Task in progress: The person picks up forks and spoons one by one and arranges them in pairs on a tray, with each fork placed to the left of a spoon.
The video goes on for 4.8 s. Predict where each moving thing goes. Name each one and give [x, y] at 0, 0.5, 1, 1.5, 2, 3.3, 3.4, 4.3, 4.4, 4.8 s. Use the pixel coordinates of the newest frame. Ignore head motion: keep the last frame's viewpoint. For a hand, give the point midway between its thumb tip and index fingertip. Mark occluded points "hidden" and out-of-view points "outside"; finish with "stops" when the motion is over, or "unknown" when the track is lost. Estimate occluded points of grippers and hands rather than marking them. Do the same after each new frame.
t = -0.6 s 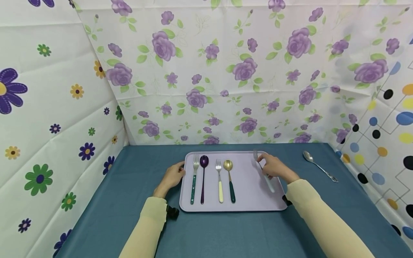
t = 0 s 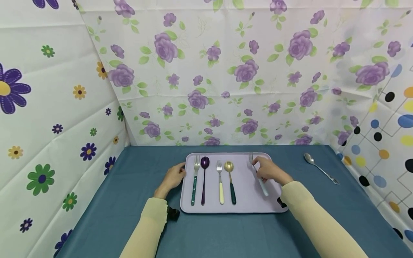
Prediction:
fork with light blue handle: [258, 176] [256, 177] [253, 178] [250, 179] stops
right hand: [252, 168] [250, 170] [247, 172] [246, 173] [245, 175] [254, 166] [258, 165] [280, 163] [281, 162] [288, 162]

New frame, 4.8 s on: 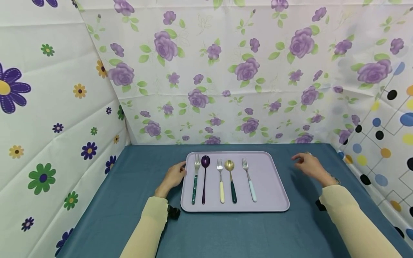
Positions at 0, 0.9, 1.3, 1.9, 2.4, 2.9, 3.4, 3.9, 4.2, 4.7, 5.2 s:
ornate silver spoon: [322, 168] [322, 168] [322, 168] [322, 168] [322, 168] [322, 168] [320, 169] [320, 170] [319, 170] [315, 169] [305, 164]
right hand: [289, 161] [295, 163] [298, 163] [307, 163] [312, 164] stops

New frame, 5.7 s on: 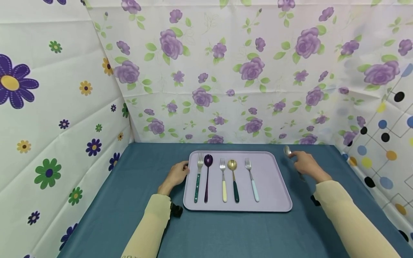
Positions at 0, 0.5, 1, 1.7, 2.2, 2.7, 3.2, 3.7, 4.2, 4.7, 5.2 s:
ornate silver spoon: [296, 163] [289, 164] [279, 169] [270, 176] [265, 178] [263, 180] stops
left hand: [187, 164] [187, 164] [187, 164] [187, 164] [187, 164] [187, 163] [188, 164] [187, 163] [187, 164] [190, 160] [206, 149]
right hand: [289, 159] [282, 160] [273, 165] [264, 170] [260, 173] [257, 174] [256, 177] [255, 175] [257, 171] [253, 167] [243, 154]

